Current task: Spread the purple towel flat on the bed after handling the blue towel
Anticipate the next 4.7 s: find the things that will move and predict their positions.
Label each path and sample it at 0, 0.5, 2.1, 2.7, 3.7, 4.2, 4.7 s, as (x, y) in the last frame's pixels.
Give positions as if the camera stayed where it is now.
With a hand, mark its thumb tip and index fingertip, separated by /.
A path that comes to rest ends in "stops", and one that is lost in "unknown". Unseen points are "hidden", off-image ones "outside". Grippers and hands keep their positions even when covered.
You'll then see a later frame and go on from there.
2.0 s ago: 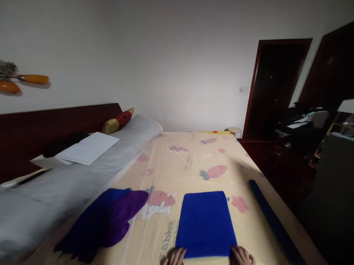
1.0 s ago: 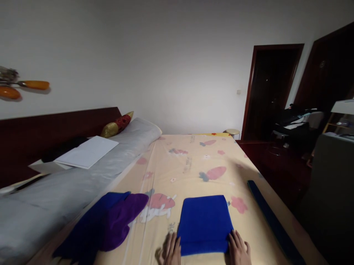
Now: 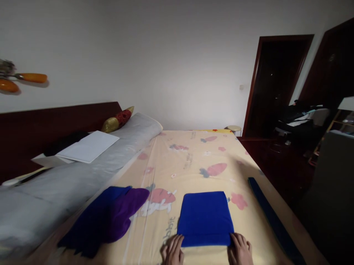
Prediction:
left hand: (177, 254)/(184, 237) (194, 248)/(200, 233) unknown
right hand: (230, 247)/(228, 235) (219, 245)/(216, 231) (229, 238)/(228, 231) (210, 241)/(208, 229) (207, 236)/(204, 228) (206, 233)/(200, 227) (207, 229)/(203, 220)

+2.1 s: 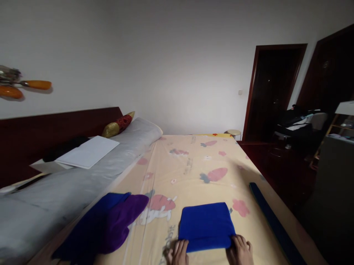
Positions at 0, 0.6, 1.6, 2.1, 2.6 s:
right hand: (232, 247)/(230, 239) (212, 251)/(210, 237) (209, 245)/(206, 236) (208, 242)/(202, 235) (209, 237)/(205, 227)

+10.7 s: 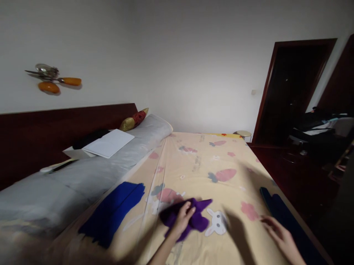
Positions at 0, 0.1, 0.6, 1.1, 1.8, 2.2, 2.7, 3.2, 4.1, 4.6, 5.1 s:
purple towel: (187, 217) (207, 226) (231, 232) (230, 239) (230, 243) (225, 241) (225, 240) (225, 240) (213, 231) (212, 234) (212, 236)
left hand: (194, 207)/(192, 205) (204, 210)/(202, 207) (219, 228)/(220, 212) unknown
right hand: (267, 229)/(262, 221) (250, 233)/(246, 219) (232, 224)/(233, 209) (231, 225)/(225, 218) (226, 228)/(225, 221) (225, 238)/(221, 229) (238, 246)/(229, 238) (252, 231)/(251, 233) (274, 227)/(276, 229) unknown

